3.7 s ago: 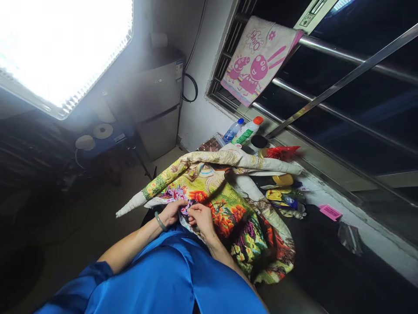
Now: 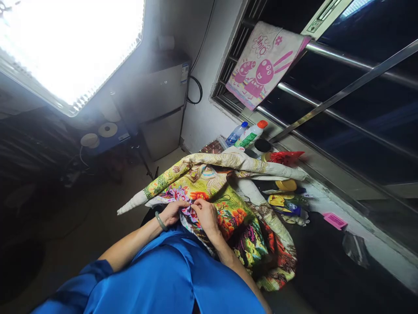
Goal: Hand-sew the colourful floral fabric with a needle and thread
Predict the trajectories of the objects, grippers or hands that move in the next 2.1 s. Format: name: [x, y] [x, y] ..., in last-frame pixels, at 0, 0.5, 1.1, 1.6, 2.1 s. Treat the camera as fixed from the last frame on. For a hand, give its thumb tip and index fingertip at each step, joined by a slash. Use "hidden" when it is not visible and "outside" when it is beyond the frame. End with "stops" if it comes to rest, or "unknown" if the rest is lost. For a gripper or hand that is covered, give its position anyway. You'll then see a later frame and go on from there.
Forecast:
sewing needle with thread: [190, 205] [224, 184] [198, 201] [193, 203] [193, 202]
right hand: [191, 204]/[190, 206] [243, 180]/[236, 185] [200, 201]/[196, 204] [197, 205]/[188, 206] [196, 203]/[190, 204]

